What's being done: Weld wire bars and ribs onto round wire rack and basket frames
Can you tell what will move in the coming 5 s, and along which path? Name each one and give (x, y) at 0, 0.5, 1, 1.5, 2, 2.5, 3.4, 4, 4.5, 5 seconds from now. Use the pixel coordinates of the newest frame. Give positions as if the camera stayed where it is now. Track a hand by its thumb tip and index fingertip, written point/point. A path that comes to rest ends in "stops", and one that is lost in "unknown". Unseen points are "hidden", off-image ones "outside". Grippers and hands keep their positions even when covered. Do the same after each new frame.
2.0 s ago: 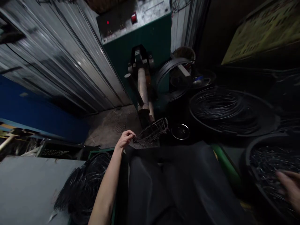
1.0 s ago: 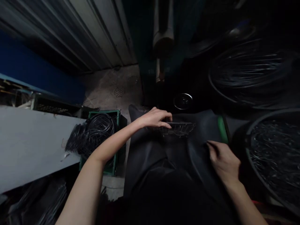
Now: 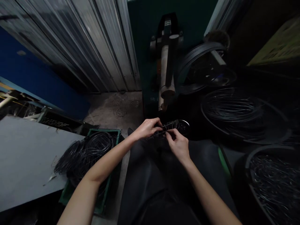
shallow ribbed wire basket: (168, 129) (162, 124) (162, 122) (162, 119) (162, 115) (163, 114) (163, 113) (164, 114) stops
left hand: (162, 129)/(161, 128) (160, 122)/(159, 120) (161, 119)/(158, 118) (161, 118)/(158, 117) (161, 117)/(158, 116) (161, 116)/(159, 115) (160, 115)/(157, 114) (161, 114)/(157, 113) (155, 110)/(153, 113) (155, 107)/(152, 111)
right hand: (167, 132)/(166, 133) (165, 125)/(164, 125) (166, 123)/(164, 122) (166, 122)/(165, 120) (167, 121)/(165, 120) (167, 119)/(166, 119) (167, 118)/(165, 117) (169, 120)/(166, 117) (213, 168)/(211, 165) (214, 159)/(212, 156)

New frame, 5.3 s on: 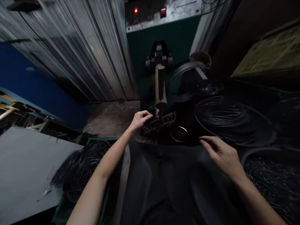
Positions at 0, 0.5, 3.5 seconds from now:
left hand: (152, 115)/(151, 118) (152, 114)/(152, 115) (148, 111)/(149, 110)
right hand: (202, 142)/(199, 140) (188, 117)/(187, 117) (153, 106)/(159, 107)

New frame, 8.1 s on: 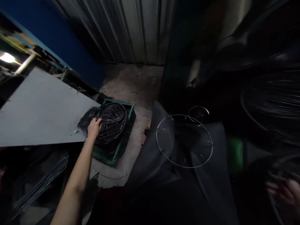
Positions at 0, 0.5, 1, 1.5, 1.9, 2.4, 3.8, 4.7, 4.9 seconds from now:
wire ring with short ribs: (184, 141) (184, 141) (184, 141) (184, 141) (184, 141) (184, 141) (185, 138) (194, 139) (197, 137)
round wire rack with parallel bars: hidden hidden (113, 107) (199, 124) (197, 126) (191, 137) (190, 140) (200, 144) (203, 143)
left hand: (103, 122)/(103, 121) (100, 123)/(101, 122) (99, 106)/(97, 105) (178, 116)/(170, 117) (177, 111)/(178, 108) (173, 120)/(171, 116) (186, 120)/(191, 103) (202, 127)/(215, 103) (200, 127)/(213, 101)

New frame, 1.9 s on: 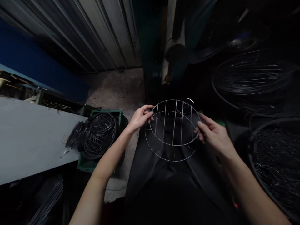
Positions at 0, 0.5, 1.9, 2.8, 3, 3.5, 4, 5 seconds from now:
wire ring with short ribs: (172, 136) (172, 136) (169, 135) (175, 134) (177, 133) (182, 136) (175, 131) (172, 127)
round wire rack with parallel bars: (174, 122) (173, 134) (173, 136) (179, 139) (181, 138) (183, 142) (176, 135) (173, 131)
left hand: (154, 112)/(155, 108) (154, 121)/(152, 117) (165, 119)/(167, 101) (175, 123)/(183, 99) (173, 123)/(180, 97) (166, 137)/(168, 100) (165, 124)/(164, 93) (163, 116)/(161, 90)
right hand: (196, 122)/(195, 114) (193, 130)/(193, 129) (193, 133)/(195, 133) (204, 142)/(202, 142) (207, 141)/(205, 140) (210, 149)/(207, 145) (203, 137)/(200, 134) (205, 129)/(201, 128)

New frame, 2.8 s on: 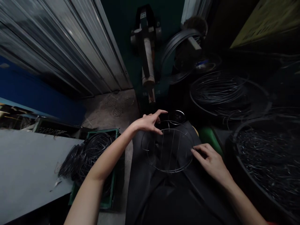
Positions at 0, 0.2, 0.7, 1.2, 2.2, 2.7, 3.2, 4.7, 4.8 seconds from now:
wire ring with short ribs: (167, 146) (168, 144) (171, 146) (166, 142) (164, 139) (162, 139) (164, 139) stops
round wire rack with parallel bars: (170, 149) (171, 148) (171, 151) (166, 146) (165, 142) stops
left hand: (163, 135)/(167, 113) (161, 135)/(164, 113) (156, 148)/(152, 116) (155, 137)/(150, 110) (154, 129)/(150, 108) (153, 130)/(149, 109) (153, 129)/(150, 111) stops
right hand: (192, 149)/(192, 150) (193, 148)/(193, 148) (195, 155)/(192, 151) (189, 145)/(187, 142) (190, 138)/(188, 137) (175, 132)/(175, 133) (177, 132)/(176, 132) (180, 135)/(179, 134) (181, 135)/(179, 134)

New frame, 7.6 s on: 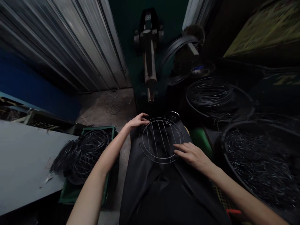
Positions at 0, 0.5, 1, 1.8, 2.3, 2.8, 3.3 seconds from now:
wire ring with short ribs: (162, 141) (168, 134) (167, 139) stops
round wire rack with parallel bars: (162, 139) (167, 132) (166, 141) stops
right hand: (183, 153)/(177, 153) (175, 121)/(175, 120) (181, 128)/(176, 129) (180, 131)/(177, 130) (181, 131)/(177, 130) (182, 132)/(178, 128) (184, 133)/(179, 129)

